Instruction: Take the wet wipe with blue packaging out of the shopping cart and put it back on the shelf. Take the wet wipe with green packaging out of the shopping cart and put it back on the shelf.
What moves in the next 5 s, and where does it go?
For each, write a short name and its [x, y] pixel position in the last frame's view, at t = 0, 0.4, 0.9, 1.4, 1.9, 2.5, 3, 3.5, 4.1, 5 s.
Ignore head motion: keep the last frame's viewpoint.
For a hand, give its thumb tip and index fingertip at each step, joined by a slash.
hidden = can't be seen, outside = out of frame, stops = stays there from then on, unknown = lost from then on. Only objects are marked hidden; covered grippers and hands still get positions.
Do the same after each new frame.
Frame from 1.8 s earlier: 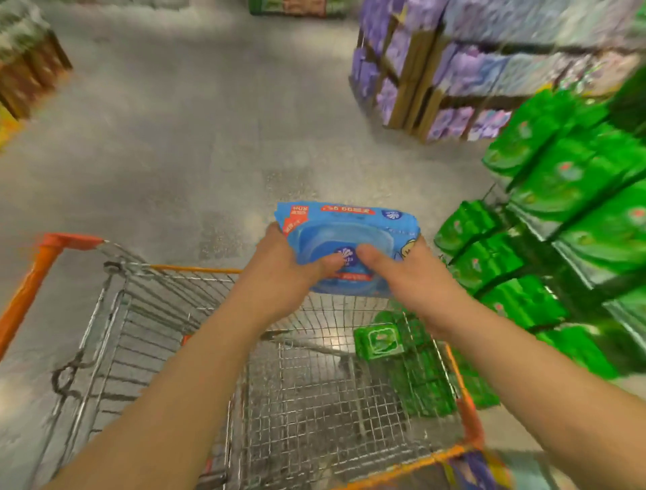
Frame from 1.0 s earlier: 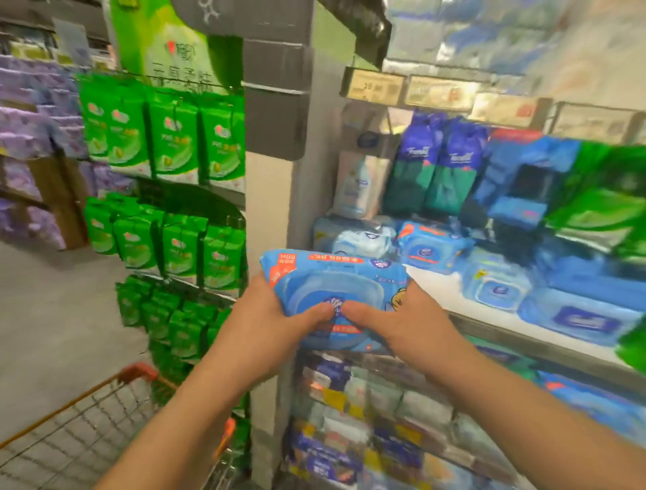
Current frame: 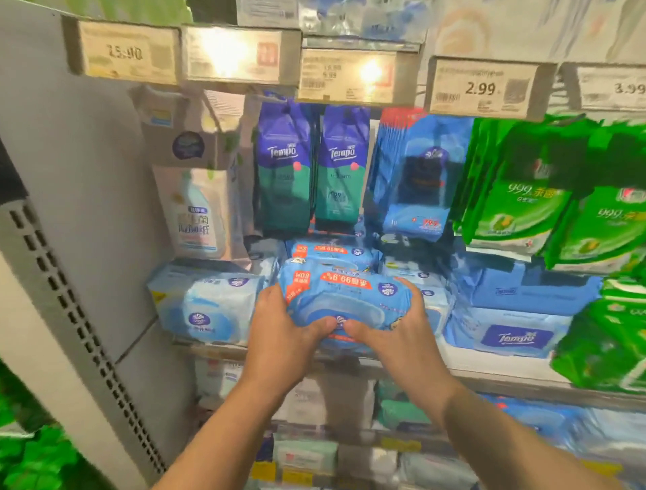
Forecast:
blue wet wipe pack: [343, 306] [333, 298] [326, 293] [325, 288] [327, 292] [334, 298] stops
left hand: [330, 323]/[309, 296] [331, 313]/[317, 279] [329, 306]/[299, 275] [327, 304]/[294, 274] [338, 311]/[299, 284] [380, 448]/[313, 382] outside unknown
right hand: [345, 331]/[383, 283] [331, 322]/[373, 261] [342, 324]/[353, 274] [334, 320]/[352, 266] [341, 312]/[351, 267] [408, 414]/[399, 348] outside unknown

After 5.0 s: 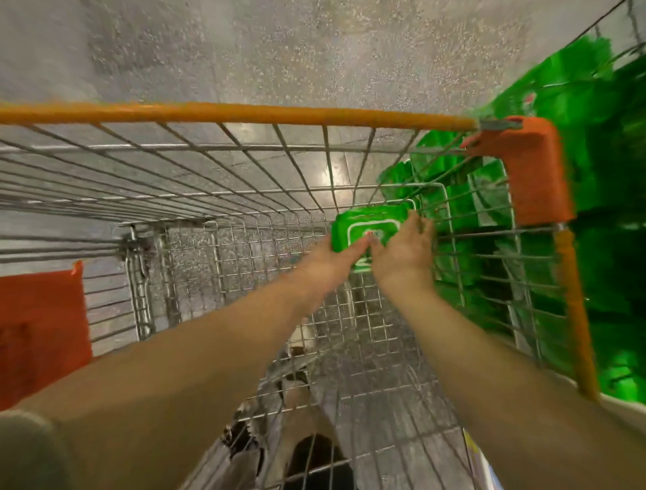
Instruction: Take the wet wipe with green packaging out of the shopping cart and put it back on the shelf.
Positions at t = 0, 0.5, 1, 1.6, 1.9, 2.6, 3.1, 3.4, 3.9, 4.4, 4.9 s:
green wet wipe pack: [370, 234] [360, 249] [276, 390] hidden hidden hidden hidden hidden hidden hidden hidden
left hand: [368, 238]/[347, 238] [357, 219]/[335, 226] [223, 352]/[197, 283] unknown
right hand: [367, 232]/[418, 208] [341, 238]/[395, 237] [232, 435]/[363, 283] unknown

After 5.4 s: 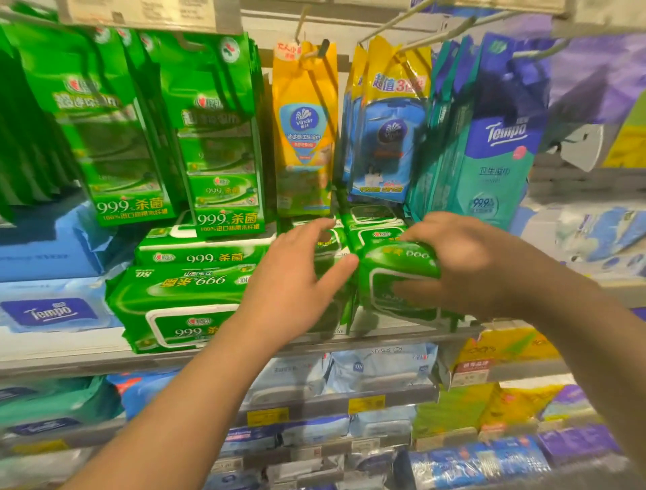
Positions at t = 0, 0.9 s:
green wet wipe pack: [401, 281] [390, 292]
left hand: [357, 260]/[337, 219] [350, 303]/[346, 261]
right hand: [388, 288]/[393, 244] [372, 321]/[366, 271]

